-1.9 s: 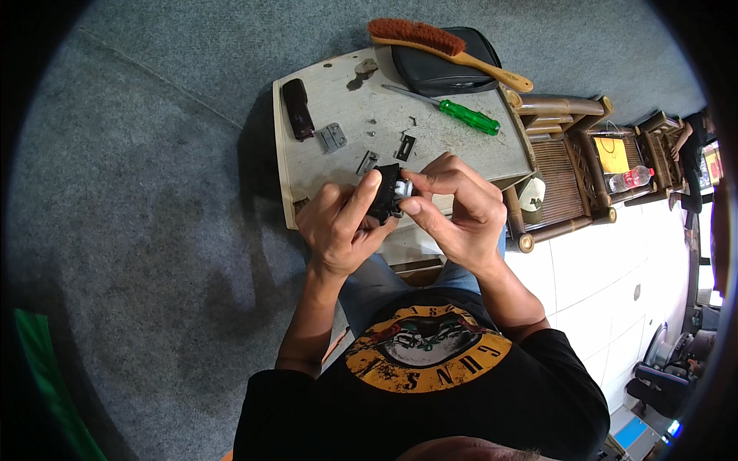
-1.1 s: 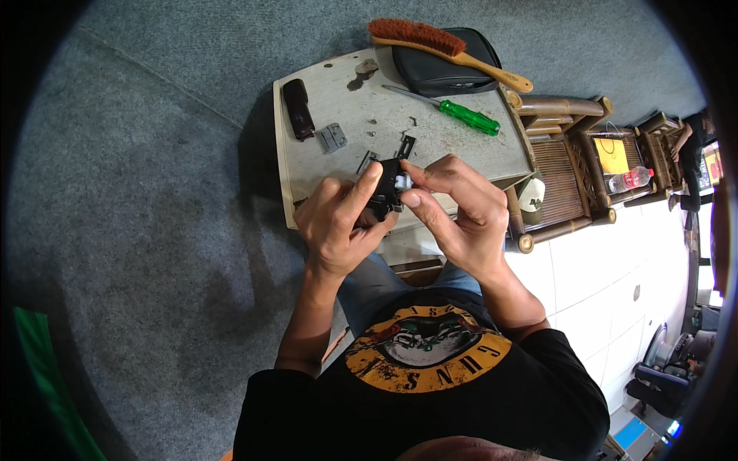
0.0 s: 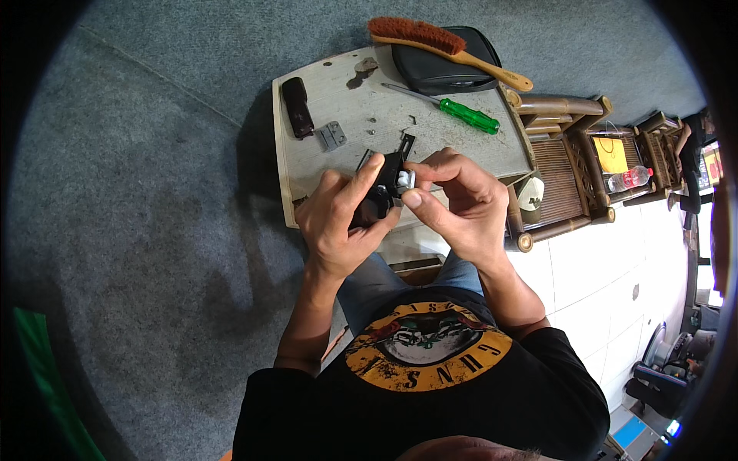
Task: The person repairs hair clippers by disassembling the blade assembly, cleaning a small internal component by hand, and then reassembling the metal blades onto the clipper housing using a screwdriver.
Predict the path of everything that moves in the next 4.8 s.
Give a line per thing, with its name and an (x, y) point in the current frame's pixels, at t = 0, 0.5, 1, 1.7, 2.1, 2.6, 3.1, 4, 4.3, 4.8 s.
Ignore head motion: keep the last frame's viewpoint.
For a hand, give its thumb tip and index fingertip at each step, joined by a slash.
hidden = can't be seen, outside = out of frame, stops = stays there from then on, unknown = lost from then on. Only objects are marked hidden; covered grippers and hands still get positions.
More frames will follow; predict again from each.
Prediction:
black hair clipper body: (378, 190) (387, 188) (384, 184) (376, 184) (375, 184) (368, 185) (355, 187) (364, 196) (361, 202) (341, 180)
small white plastic drive piece: (406, 180) (415, 177) (410, 171) (406, 169) (406, 169) (396, 170) (385, 166) (372, 153) (358, 144) (333, 124)
left hand: (392, 195)/(376, 155) (389, 193)/(389, 159) (384, 186)/(388, 155) (378, 184)/(386, 153) (374, 189)/(385, 155) (376, 190)/(373, 154) (376, 189)/(357, 144) (384, 190)/(364, 140) (357, 159)/(365, 144) (321, 131)/(338, 134)
right hand: (405, 200)/(408, 177) (413, 195)/(413, 171) (410, 190)/(407, 164) (408, 185)/(410, 170) (409, 185)/(406, 169) (400, 187)/(398, 168) (398, 173)/(390, 165) (388, 153)/(391, 149) (372, 142)/(375, 143) (405, 90)/(400, 86)

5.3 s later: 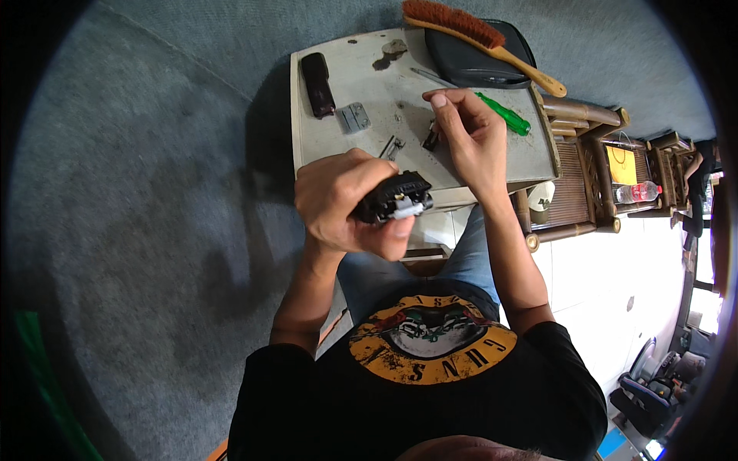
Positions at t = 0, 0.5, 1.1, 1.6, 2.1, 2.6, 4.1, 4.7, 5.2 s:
black hair clipper body: (387, 198) (416, 226) (418, 227) (343, 169) stops
small white plastic drive piece: (406, 209) (441, 254) (442, 248) (311, 109) (310, 115) (303, 121) (304, 119) stops
left hand: (415, 225)/(383, 162) (442, 267)/(420, 204) (443, 253)/(425, 199) (294, 112)/(332, 120) (289, 117)/(329, 125) (284, 123)/(320, 132) (289, 122)/(325, 135) stops
right hand: (435, 98)/(428, 100) (433, 101)/(425, 103) (432, 100)/(424, 103) (461, 92)/(445, 92) (463, 94)/(456, 83) (453, 101)/(448, 98) (459, 109)/(445, 103) stops

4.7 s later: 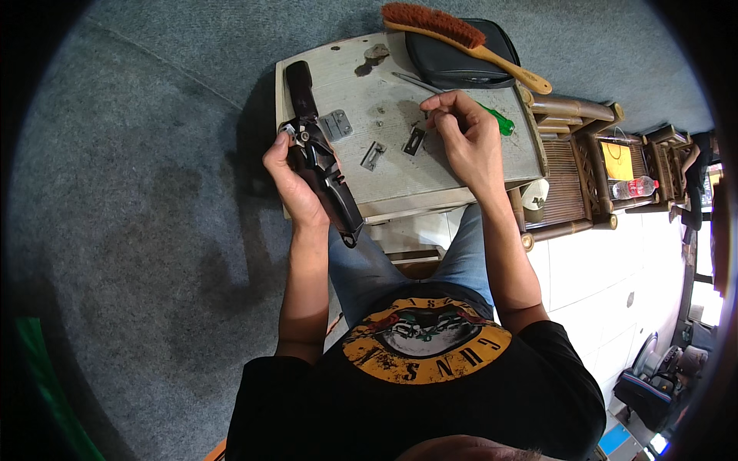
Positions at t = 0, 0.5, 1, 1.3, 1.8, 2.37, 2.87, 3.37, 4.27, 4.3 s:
black hair clipper body: (324, 180) (324, 180) (325, 180) (325, 180) (325, 179) (326, 181) (325, 180) (326, 181) (350, 185) (355, 185)
small white plastic drive piece: (288, 129) (290, 129) (291, 129) (291, 130) (292, 129) (293, 131) (292, 130) (293, 131) (341, 132) (347, 131)
small black slotted cutter blade: (414, 141) (414, 141) (414, 141) (414, 141) (414, 141) (417, 140) (420, 149) (417, 147) (390, 134) (381, 133)
left hand: (272, 133)/(307, 141) (273, 134)/(310, 140) (273, 133)/(311, 142) (274, 133)/(311, 142) (274, 133)/(313, 142) (273, 135)/(312, 143) (273, 136)/(311, 143) (274, 136)/(310, 141) (330, 134)/(350, 136) (333, 134)/(352, 137)
right hand: (440, 112)/(426, 107) (440, 113)/(426, 107) (440, 113)/(426, 107) (440, 113)/(426, 107) (412, 138)/(432, 121) (413, 154)/(429, 127) (423, 154)/(425, 143) (414, 158)/(421, 146) (398, 142)/(397, 131) (393, 140)/(391, 130)

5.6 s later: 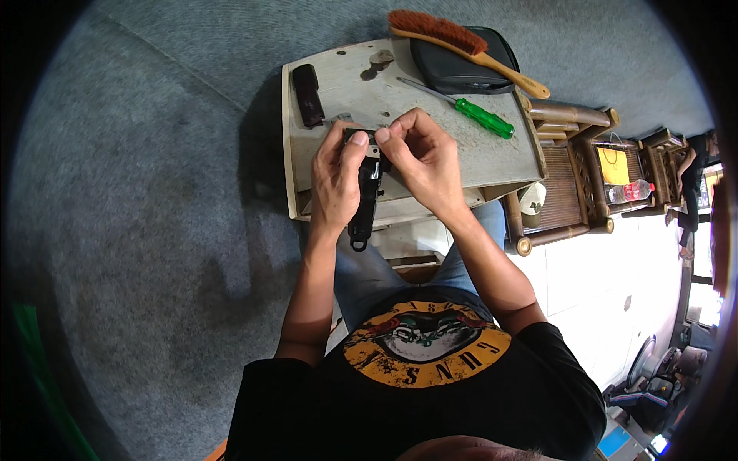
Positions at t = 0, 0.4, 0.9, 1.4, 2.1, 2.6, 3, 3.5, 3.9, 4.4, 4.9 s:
black hair clipper body: (366, 189) (365, 190) (367, 188) (367, 189) (329, 177) (335, 175) (335, 176) (354, 180) (359, 181) stops
small black slotted cutter blade: (363, 135) (363, 139) (365, 135) (365, 136) (289, 128) (293, 126) (297, 126) (336, 123) (344, 126) stops
wide silver comb blade: (343, 119) (343, 119) (343, 119) (343, 119) (343, 119) (343, 126) (350, 118) (411, 89) (390, 112) (373, 117) (366, 125)
left hand: (360, 133)/(367, 144) (352, 135)/(365, 145) (357, 132)/(362, 151) (357, 133)/(364, 149) (270, 144)/(306, 144) (274, 141)/(308, 144) (277, 140)/(307, 143) (318, 130)/(338, 132) (330, 127)/(346, 124) (334, 126)/(349, 126) (338, 124)/(353, 132)
right hand: (377, 134)/(388, 140) (378, 136)/(390, 142) (380, 134)/(389, 138) (380, 133)/(389, 139) (365, 127)/(367, 111) (348, 138)/(348, 105) (349, 126)/(355, 105) (398, 88)/(404, 86) (388, 101)/(378, 95) (386, 108)/(385, 87) (381, 121)/(381, 100)

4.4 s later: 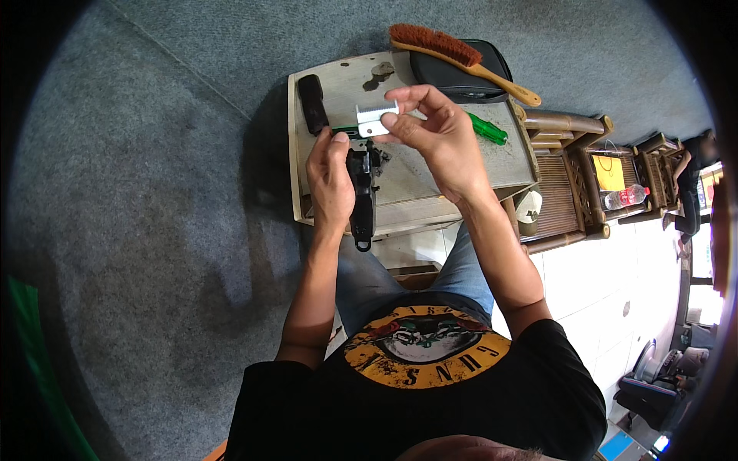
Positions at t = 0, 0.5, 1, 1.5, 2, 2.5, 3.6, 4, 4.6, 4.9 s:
wide silver comb blade: (377, 120) (371, 128) (365, 135) (361, 136) (360, 139) (352, 136) (360, 137) stops
tiny silver screw: hidden hidden hidden hidden hidden hidden (384, 119) (367, 142) (372, 143) (374, 144)
left hand: (338, 133)/(352, 134) (342, 131)/(356, 140) (340, 129)/(360, 137) (356, 129)/(366, 137) (358, 130)/(364, 140) (346, 123)/(359, 128) (358, 128)/(365, 140) (357, 129)/(361, 147) (358, 127)/(363, 141) (362, 128)/(365, 147)
right hand: (387, 116)/(386, 96) (382, 128)/(382, 109) (376, 132)/(377, 117) (372, 134)/(373, 121) (372, 134)/(372, 128) (407, 108)/(405, 105) (389, 127)/(390, 120) (374, 145)/(378, 140) (371, 133)/(379, 129) (472, 96)/(469, 103)

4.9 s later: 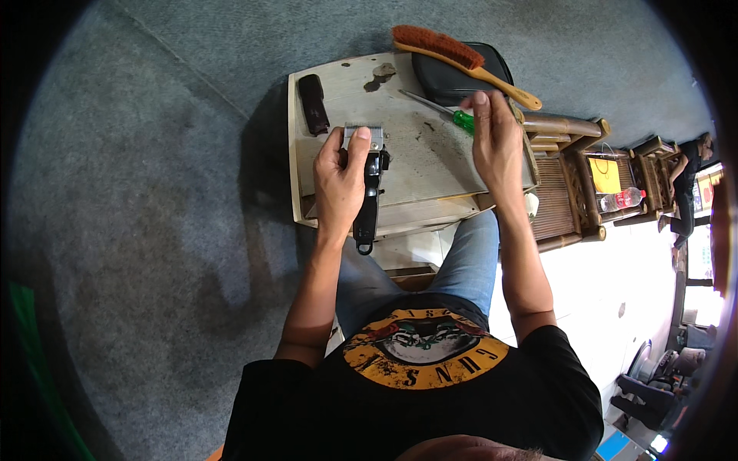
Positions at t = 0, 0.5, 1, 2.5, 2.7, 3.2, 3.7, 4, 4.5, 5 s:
green-handled screwdriver: (460, 118) (460, 115) (481, 149) (383, 104) (371, 84) (408, 109) (406, 110) (411, 84) (401, 98) (405, 96)
right hand: (474, 98)/(470, 105) (470, 127)/(477, 112) (502, 166)/(497, 139) (399, 71)/(393, 70) (366, 70)/(385, 52) (360, 86)/(412, 69) (385, 76)/(428, 75) (399, 91)/(446, 66) (388, 88)/(447, 63) (393, 76)/(436, 44)

